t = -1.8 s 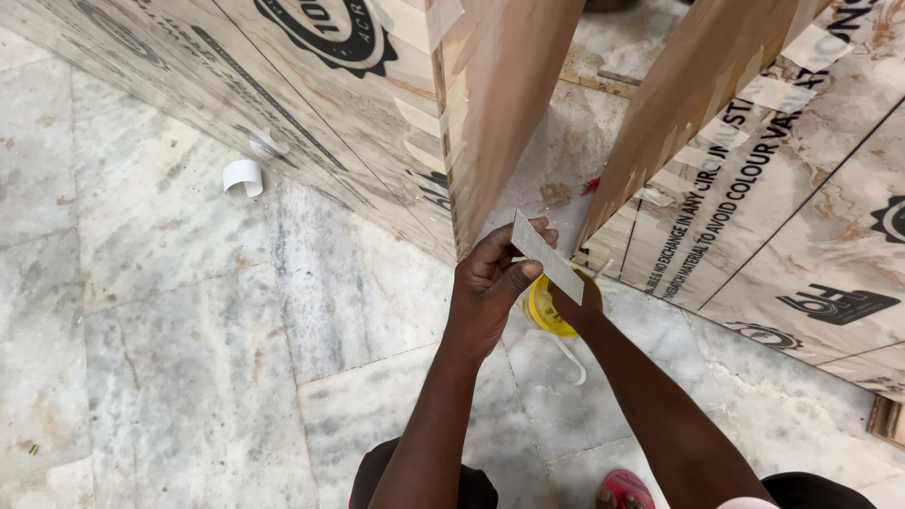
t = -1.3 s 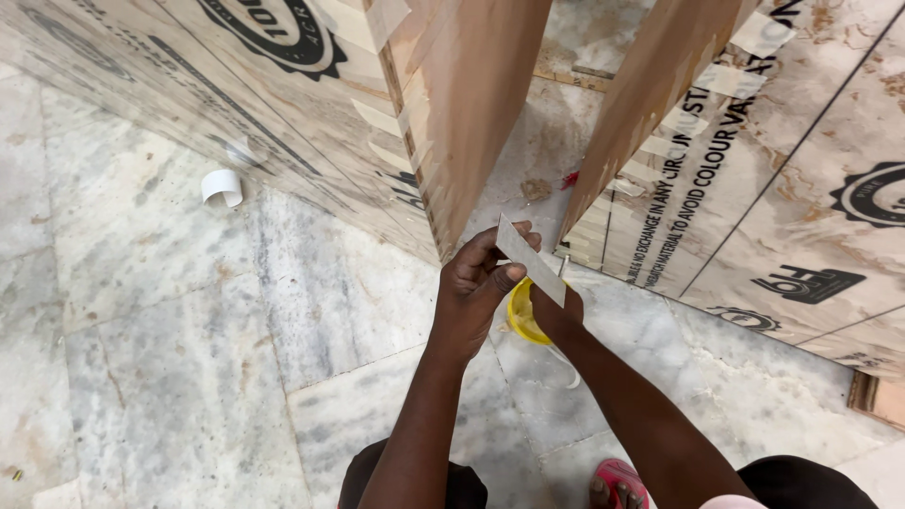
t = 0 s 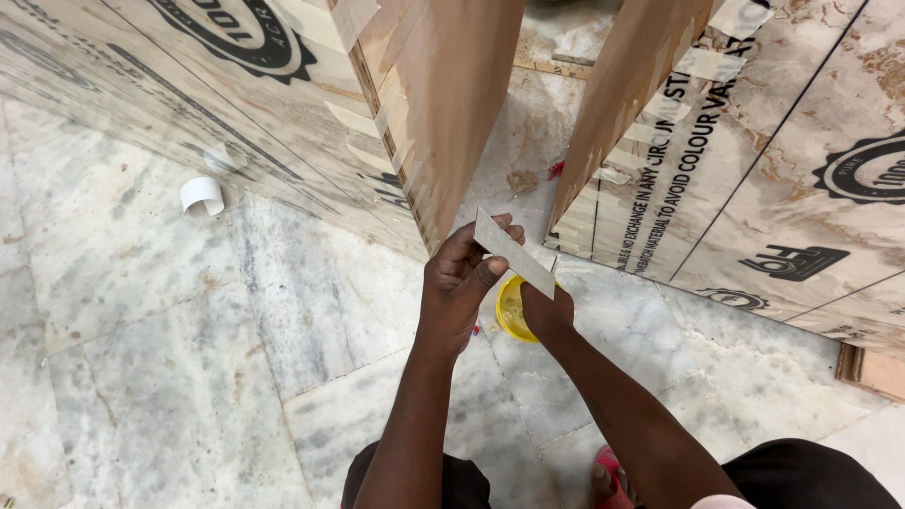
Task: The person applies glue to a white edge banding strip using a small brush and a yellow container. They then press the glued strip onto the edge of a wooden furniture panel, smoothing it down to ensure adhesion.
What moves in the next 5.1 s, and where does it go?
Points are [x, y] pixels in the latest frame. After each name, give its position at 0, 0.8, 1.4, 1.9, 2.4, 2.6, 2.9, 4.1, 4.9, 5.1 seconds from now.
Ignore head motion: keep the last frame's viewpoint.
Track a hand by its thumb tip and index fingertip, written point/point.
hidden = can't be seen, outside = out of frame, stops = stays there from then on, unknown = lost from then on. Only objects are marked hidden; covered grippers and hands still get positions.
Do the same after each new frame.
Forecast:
white edge banding strip: [515, 253] [518, 254] [513, 250] [500, 245] [572, 313] [612, 347] [654, 362] [711, 249] [748, 264] [747, 266]
small flat glue spreader stick: hidden hidden [519, 314] [598, 300] [698, 253] [719, 228] [753, 225] [775, 316] [820, 302] [846, 286]
left hand: [505, 260]/[500, 218] [508, 260]/[503, 218] [503, 256]/[496, 215] [478, 236]/[488, 206] [534, 247]/[583, 219] [582, 269]/[632, 235] [622, 280]/[662, 239] [654, 144]/[727, 102] [681, 147]/[749, 88] [672, 147]/[712, 136]
right hand: [527, 281]/[533, 277] [525, 281]/[531, 272] [529, 285]/[529, 301] [627, 285]/[626, 289] [779, 258]/[775, 244] [795, 251]/[805, 228] [839, 252]/[860, 227] [826, 345]/[842, 321] [899, 330]/[863, 297] outside/[897, 313]

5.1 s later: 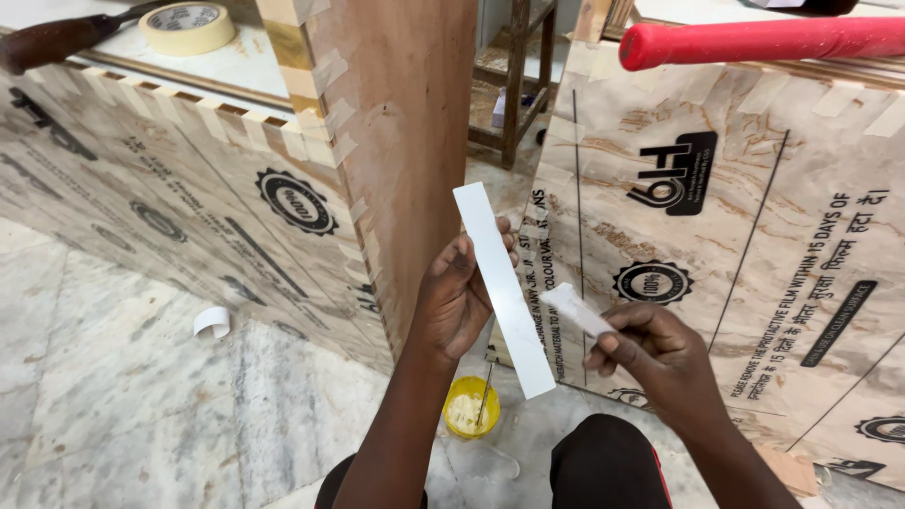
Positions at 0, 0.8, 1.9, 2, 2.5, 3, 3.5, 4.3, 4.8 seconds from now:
white edge banding strip: [505, 290] [494, 278] [497, 281] [489, 278] [491, 273] [485, 270] [488, 275] [498, 283] [511, 294]
small flat glue spreader stick: [581, 312] [554, 357] [544, 331] [546, 344] [554, 331] [542, 373] [548, 341] [553, 312] [542, 293]
left hand: [464, 242]/[487, 240] [454, 230]/[494, 212] [455, 230]/[497, 218] [451, 228]/[494, 215] [451, 223]/[491, 210] [447, 222]/[484, 208] [446, 223]/[487, 211] [466, 235]/[500, 223] [477, 244]/[507, 231]
right hand: [612, 337]/[607, 326] [588, 375]/[593, 366] [568, 343]/[574, 335] [570, 357]/[577, 350] [590, 347]/[596, 338] [578, 391]/[584, 384] [575, 356]/[578, 347] [580, 326]/[583, 318] [566, 305]/[574, 300]

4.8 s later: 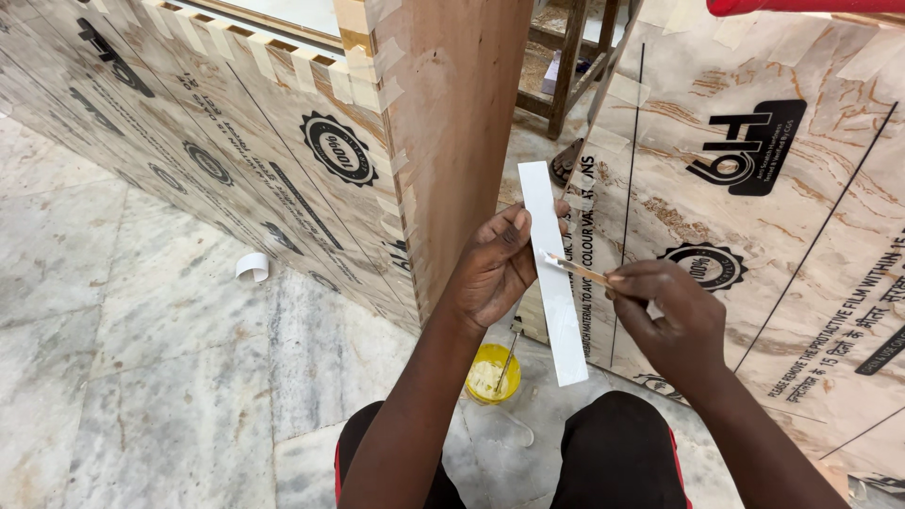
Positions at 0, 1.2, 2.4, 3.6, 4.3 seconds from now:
white edge banding strip: [553, 273] [545, 282] [551, 282] [561, 289] [567, 297]
small flat glue spreader stick: [585, 274] [579, 341] [599, 332] [601, 346] [586, 330]
left hand: [520, 217]/[554, 205] [519, 224]/[548, 214] [525, 226]/[556, 215] [538, 228]/[566, 221] [541, 233]/[570, 223]
right hand: [611, 290]/[621, 285] [617, 348]/[627, 344] [629, 351]/[640, 347] [636, 354]/[647, 349] [624, 330]/[637, 329]

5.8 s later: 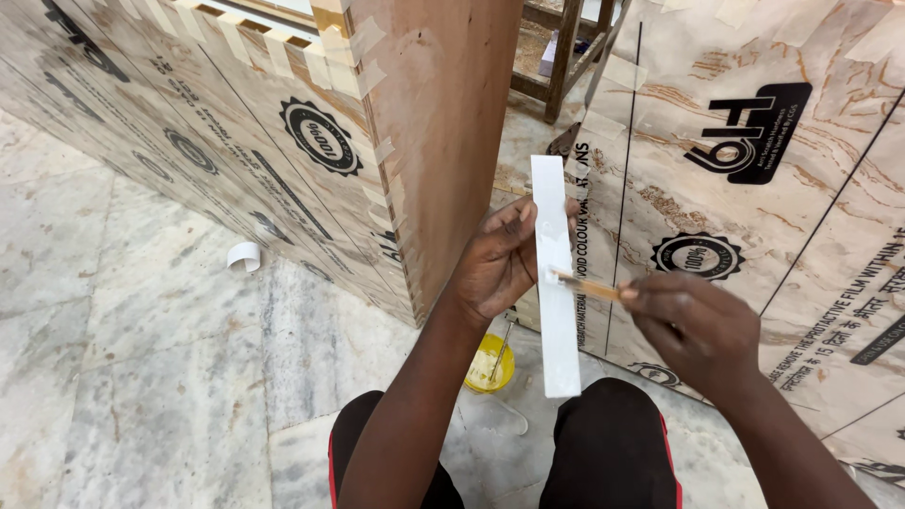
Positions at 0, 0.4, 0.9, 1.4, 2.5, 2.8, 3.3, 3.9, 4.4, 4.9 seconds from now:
white edge banding strip: [556, 276] [556, 269] [547, 268] [551, 270] [548, 263] [544, 288] [561, 365] [556, 354] [541, 345] [540, 333]
small flat glue spreader stick: [593, 287] [577, 399] [601, 350] [594, 344] [594, 361] [679, 304] [601, 244] [588, 228] [613, 221] [582, 286]
left hand: [529, 209]/[565, 202] [521, 204]/[558, 194] [519, 202]/[557, 199] [525, 202]/[560, 196] [519, 201]/[555, 198] [532, 236]/[564, 229] [554, 304]/[594, 310] [539, 333]/[567, 332] [522, 330]/[554, 326] [519, 317]/[559, 316]
right hand: [622, 305]/[633, 301] [626, 409]/[634, 400] [633, 365]/[645, 363] [631, 362]/[648, 361] [624, 383]/[639, 382] [677, 336]/[692, 331] [613, 264]/[624, 264] [602, 257]/[622, 256] [643, 247]/[644, 250] [615, 309]/[596, 282]

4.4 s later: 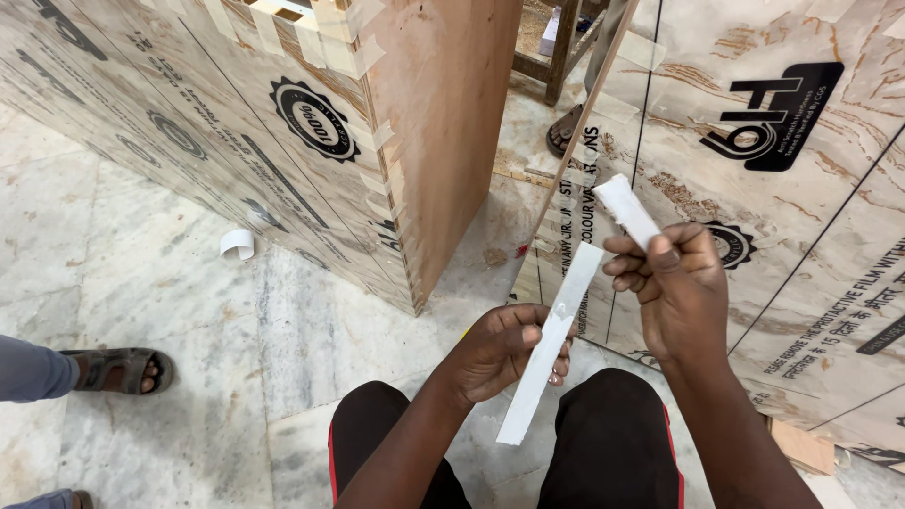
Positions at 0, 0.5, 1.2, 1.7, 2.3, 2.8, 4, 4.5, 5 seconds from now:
white edge banding strip: [552, 342] [551, 331] [540, 335] [457, 283] [415, 304] [407, 304] [417, 306] [435, 307] [484, 320]
small flat glue spreader stick: [629, 212] [596, 281] [636, 242] [523, 328] hidden hidden hidden [528, 314] [548, 262]
left hand: [533, 327]/[564, 322] [530, 314]/[570, 312] [518, 321]/[559, 312] [440, 287]/[464, 272] [399, 311]/[421, 295] [392, 310]/[414, 294] [402, 310]/[423, 294] [420, 302]/[441, 294] [466, 304]/[499, 298]
right hand: [661, 240]/[661, 243] [631, 306]/[611, 277] [665, 270]/[661, 241] [536, 330]/[537, 325] [495, 337]/[498, 334] [499, 332]/[502, 331] [489, 331]/[498, 336] [546, 306]/[543, 302] [580, 278]/[578, 266]

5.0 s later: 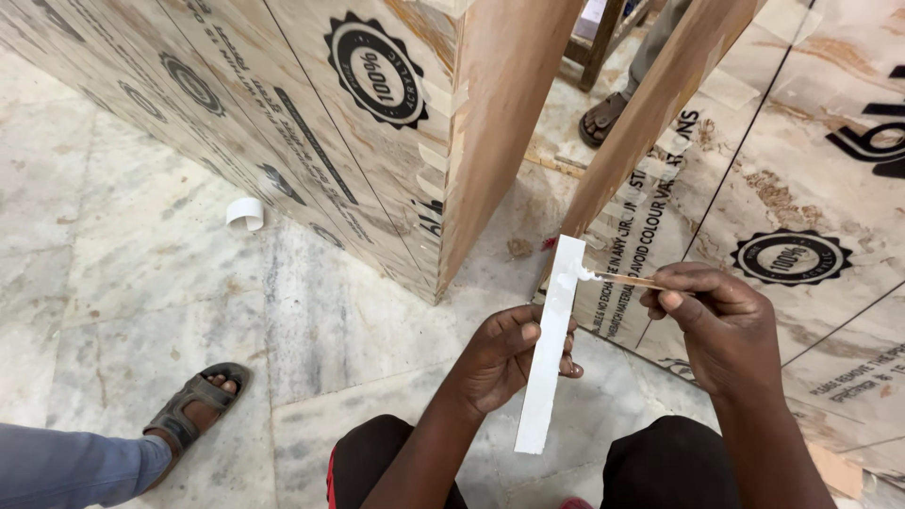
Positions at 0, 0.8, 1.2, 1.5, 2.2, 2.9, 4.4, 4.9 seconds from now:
small flat glue spreader stick: [626, 280] [662, 256] [636, 270] [647, 266] [647, 304] [623, 291] [621, 264] [604, 291]
right hand: [668, 301]/[664, 287] [688, 286]/[701, 282] [669, 294]/[675, 278] [690, 298]/[699, 299] [692, 330]/[701, 313] [637, 303]/[649, 282] [638, 272]/[647, 269] [626, 300]/[634, 292]

